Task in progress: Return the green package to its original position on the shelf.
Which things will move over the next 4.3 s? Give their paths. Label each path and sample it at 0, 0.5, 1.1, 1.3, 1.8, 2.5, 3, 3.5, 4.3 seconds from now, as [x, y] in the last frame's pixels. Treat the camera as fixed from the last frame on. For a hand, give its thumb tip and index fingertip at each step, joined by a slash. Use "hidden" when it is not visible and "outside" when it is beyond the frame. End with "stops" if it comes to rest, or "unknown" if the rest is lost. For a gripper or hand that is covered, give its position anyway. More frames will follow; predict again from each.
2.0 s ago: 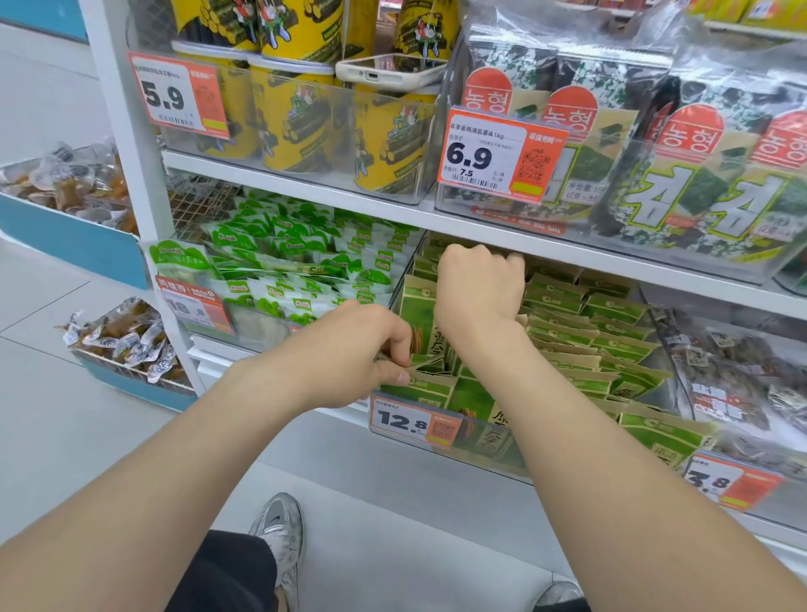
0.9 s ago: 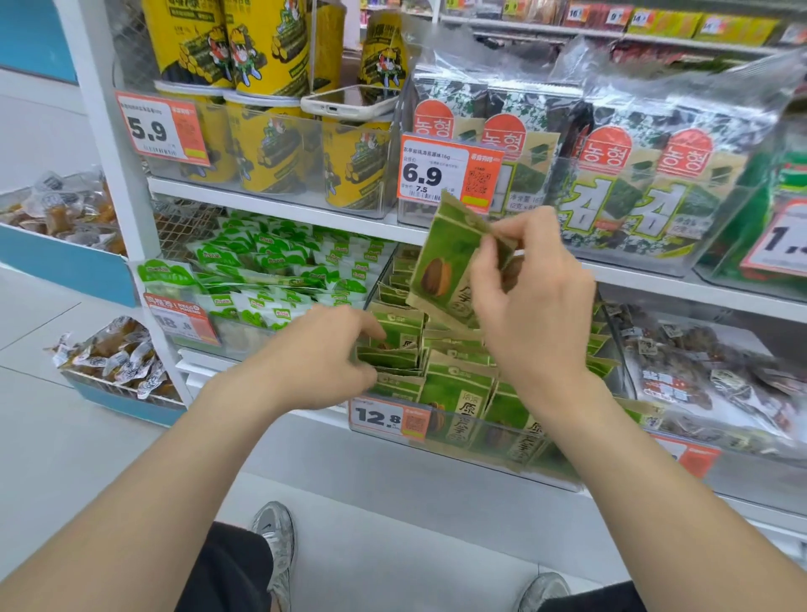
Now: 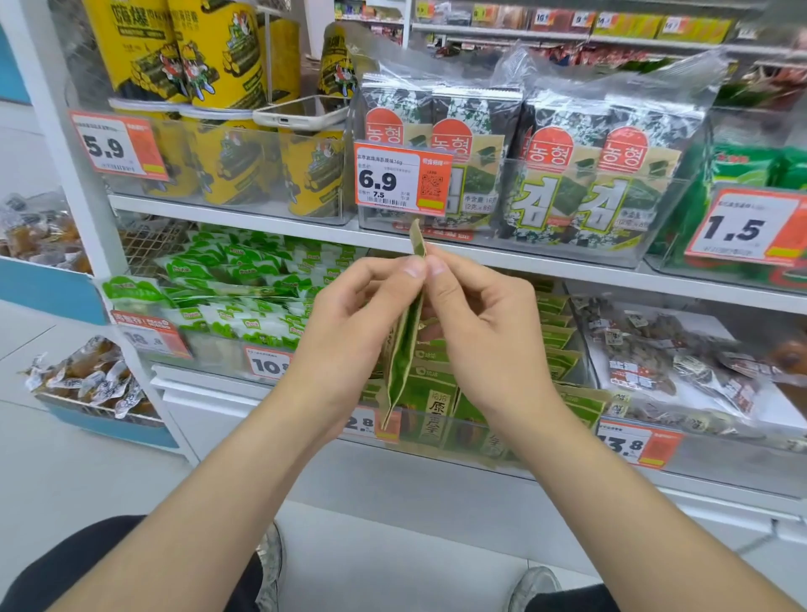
green sunflower seed packet: [406, 331] [408, 336] [392, 328] [382, 305] [397, 265] [375, 278] [406, 305] [415, 335] [378, 306]
left hand: [420, 267]/[423, 275] [420, 282]/[423, 286] [383, 264]/[389, 290] [364, 249]/[376, 272] [408, 301]/[389, 271] [420, 339]/[382, 281] [375, 282]/[386, 289] [383, 290]/[398, 299] [340, 270]/[354, 275]
right hand: [433, 263]/[414, 250] [433, 275]/[418, 290] [398, 306]/[406, 295] [378, 353]/[397, 312] [404, 290]/[408, 319] [395, 303]/[409, 312] [439, 278]/[422, 291] [417, 269]/[429, 296] [384, 347]/[414, 328]

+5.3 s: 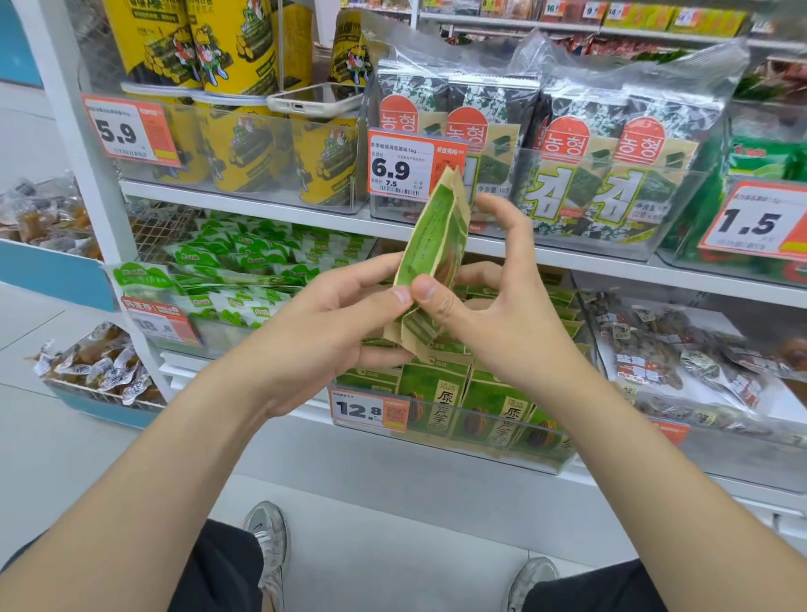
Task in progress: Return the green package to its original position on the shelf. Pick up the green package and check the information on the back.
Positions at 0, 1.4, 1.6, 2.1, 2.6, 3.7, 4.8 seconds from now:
green sunflower seed packet: [432, 259] [369, 310] [357, 317] [368, 338] hidden hidden hidden
green sunflower seed packet: hidden hidden hidden hidden [381, 318] [377, 279] [426, 307]
left hand: [407, 296]/[436, 264] [376, 364]/[361, 348] [347, 346]/[353, 354] [361, 354]/[362, 343] [362, 346]/[361, 327] [350, 360]/[371, 322] [435, 252]/[449, 258]
right hand: [412, 284]/[470, 204] [366, 297]/[361, 268] [385, 309]/[351, 291] [369, 315]/[369, 324] [384, 302]/[377, 298] [412, 250]/[407, 244] [452, 246]/[442, 265]

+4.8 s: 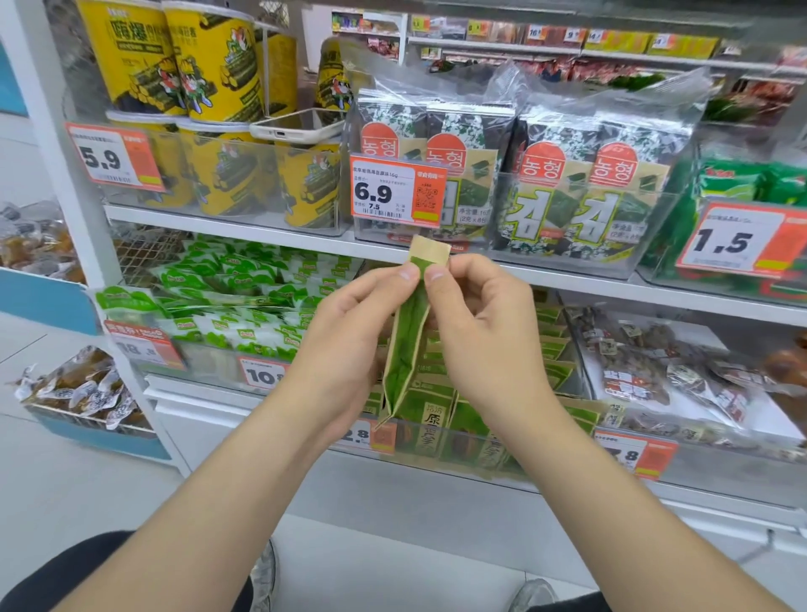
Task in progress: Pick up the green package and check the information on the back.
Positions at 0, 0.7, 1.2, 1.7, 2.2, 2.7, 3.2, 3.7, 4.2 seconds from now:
green sunflower seed packet: [407, 331] [406, 267] [410, 289] [373, 303] [396, 326] [400, 350] [398, 344] [405, 282] [412, 286]
left hand: [415, 275]/[430, 280] [408, 274]/[399, 273] [411, 312]/[398, 284] [362, 305]/[353, 269] [359, 278]/[387, 286] [396, 311]/[398, 309] [393, 299]/[388, 308] [420, 324]/[402, 306] [401, 328]/[396, 301]
right hand: [432, 269]/[423, 288] [415, 283]/[430, 313] [423, 289]/[424, 329] [396, 322]/[398, 352] [432, 293]/[407, 309] [409, 290]/[408, 300] [395, 301]/[401, 308] [409, 282]/[415, 330] [409, 297]/[420, 331]

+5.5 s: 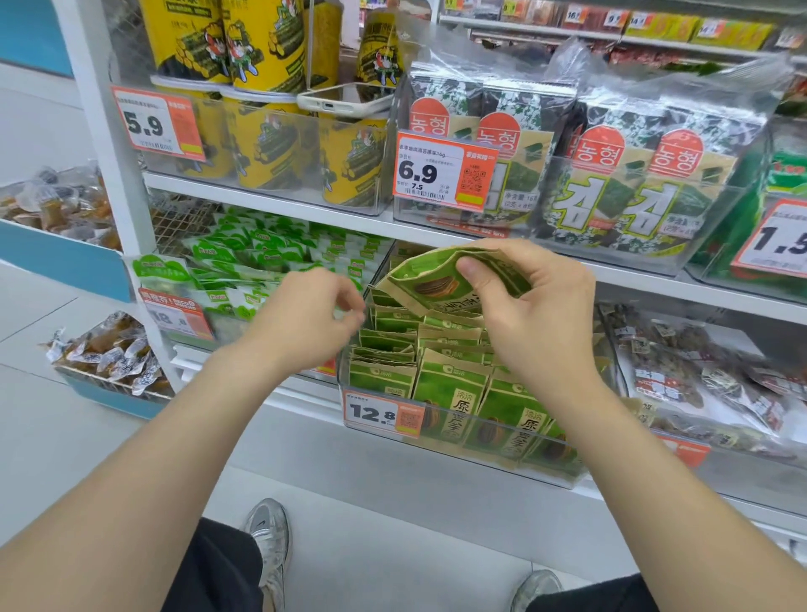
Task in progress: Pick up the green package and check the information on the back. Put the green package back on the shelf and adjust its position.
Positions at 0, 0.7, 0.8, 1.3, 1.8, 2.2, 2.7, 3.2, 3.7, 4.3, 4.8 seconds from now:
green sunflower seed packet: [448, 280] [390, 317] [390, 318] [387, 334] hidden hidden hidden hidden hidden hidden hidden
green sunflower seed packet: hidden hidden hidden hidden hidden [394, 311] [393, 301] [468, 271] [454, 328] [449, 310] [433, 288]
left hand: [359, 313]/[363, 315] [370, 340]/[377, 336] [363, 337]/[375, 333] [372, 324]/[365, 332] [381, 377]/[369, 328] [382, 387]/[379, 335] [389, 385]/[383, 338] [358, 289]/[374, 279] [466, 269]/[450, 269] [456, 258]/[465, 267] [423, 239]/[430, 248]
right hand: [466, 263]/[464, 251] [405, 298]/[396, 292] [404, 299]/[395, 293] [401, 297]/[392, 284] [397, 307]/[396, 325] [411, 311]/[401, 304] [414, 277]/[413, 266] [507, 213]/[495, 199] [479, 252]/[461, 266] [473, 264]/[457, 272] [430, 333]/[446, 309]

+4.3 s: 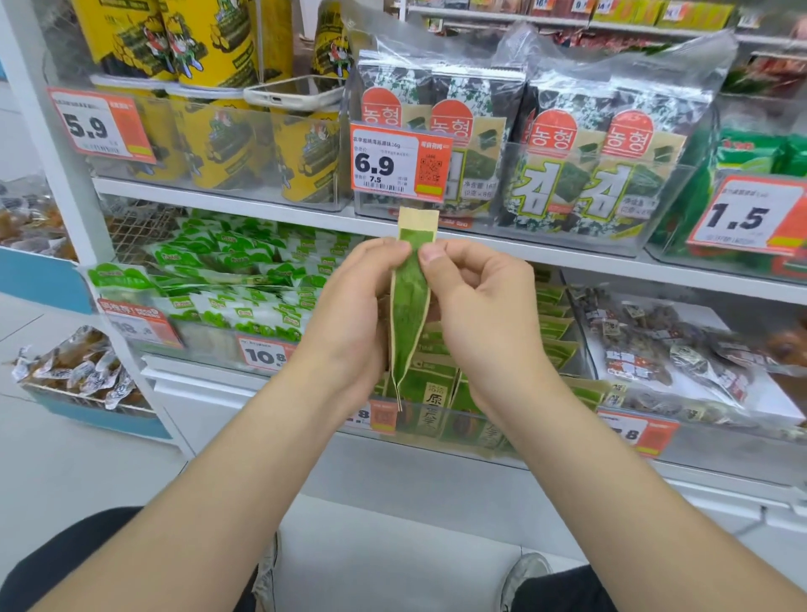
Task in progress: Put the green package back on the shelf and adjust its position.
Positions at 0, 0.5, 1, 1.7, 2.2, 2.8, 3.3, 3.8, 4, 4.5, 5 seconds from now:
green sunflower seed packet: [409, 303] [391, 281] [396, 246] [381, 320] [417, 316] [406, 323] [391, 313] [389, 252] [394, 264] [404, 264] [431, 301]
left hand: [412, 250]/[423, 258] [376, 232]/[387, 241] [404, 288]/[387, 259] [370, 278]/[383, 275] [363, 253]/[394, 259] [378, 265]/[389, 269] [367, 259]/[370, 269] [394, 274]/[376, 266] [412, 301]/[379, 270] [399, 303]/[389, 265] [400, 311]/[425, 286]
right hand: [430, 255]/[415, 264] [389, 327]/[407, 302] [402, 271]/[404, 300] [389, 308]/[394, 342] [440, 257]/[422, 274] [403, 245]/[402, 273] [375, 291]/[397, 282] [402, 264]/[409, 290] [409, 259]/[425, 301] [420, 257]/[423, 303] [415, 259]/[479, 220]

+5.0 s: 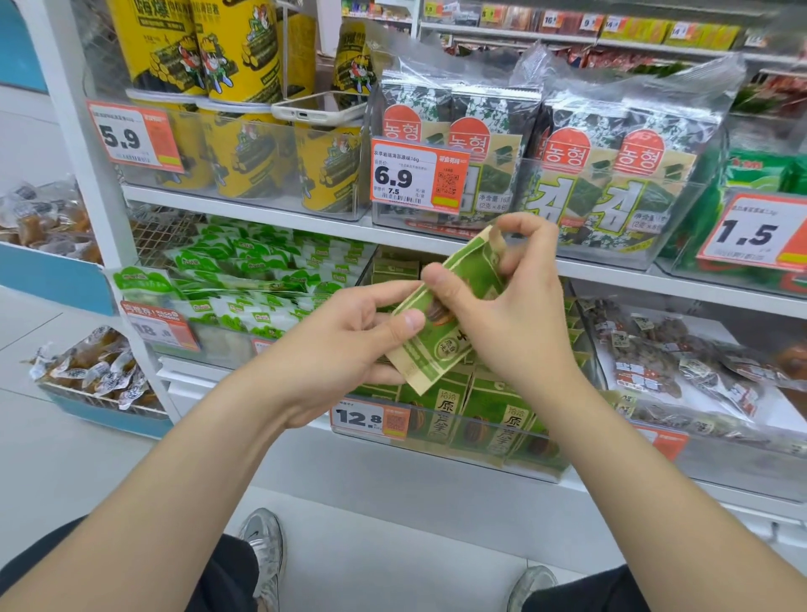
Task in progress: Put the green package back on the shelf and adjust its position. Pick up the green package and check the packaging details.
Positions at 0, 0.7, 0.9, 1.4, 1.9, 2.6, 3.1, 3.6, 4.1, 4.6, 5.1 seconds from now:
green sunflower seed packet: [448, 309] [452, 271] [417, 283] [369, 312] [382, 302] [373, 319] hidden hidden hidden hidden hidden
green sunflower seed packet: hidden hidden hidden hidden hidden hidden hidden [380, 304] [384, 317] [407, 256] [438, 293]
left hand: [418, 318]/[442, 295] [345, 289]/[354, 277] [369, 330]/[358, 326] [366, 320]/[325, 351] [358, 338]/[365, 319] [355, 327]/[360, 324] [348, 327]/[367, 321] [360, 339]/[373, 326] [374, 355]/[374, 344] [371, 345]/[376, 320] [455, 289]/[433, 268]
right hand: [433, 268]/[495, 232] [469, 254]/[476, 249] [429, 266]/[435, 252] [367, 307]/[372, 290] [399, 283]/[399, 282] [379, 312]/[379, 321] [387, 307]/[387, 293] [406, 304]/[405, 292] [415, 310]/[407, 308] [451, 224]/[453, 223] [487, 210]/[491, 209]

